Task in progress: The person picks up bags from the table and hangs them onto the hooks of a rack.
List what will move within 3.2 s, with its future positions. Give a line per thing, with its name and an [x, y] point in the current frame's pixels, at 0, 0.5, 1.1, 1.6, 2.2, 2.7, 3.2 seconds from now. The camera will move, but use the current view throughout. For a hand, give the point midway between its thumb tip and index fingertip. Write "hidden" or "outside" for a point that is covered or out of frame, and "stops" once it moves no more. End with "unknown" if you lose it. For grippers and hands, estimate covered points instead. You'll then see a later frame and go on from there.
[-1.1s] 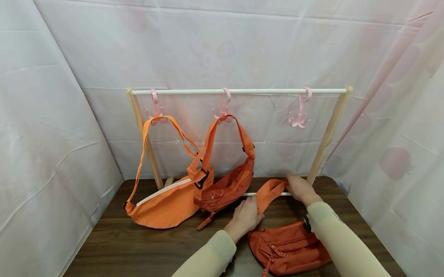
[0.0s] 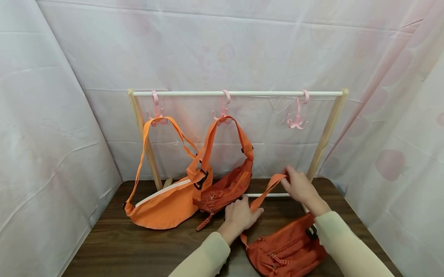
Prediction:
dark orange waist bag with zippers: [286, 249] [284, 247] [287, 247] [285, 244] [283, 232] [285, 212] [290, 200]
left hand: [254, 204] [261, 192] [264, 185] [268, 182] [268, 174] [271, 159] [276, 142]
right hand: [283, 178] [280, 177] [288, 172] [296, 169] [303, 165] [309, 156] [315, 141]

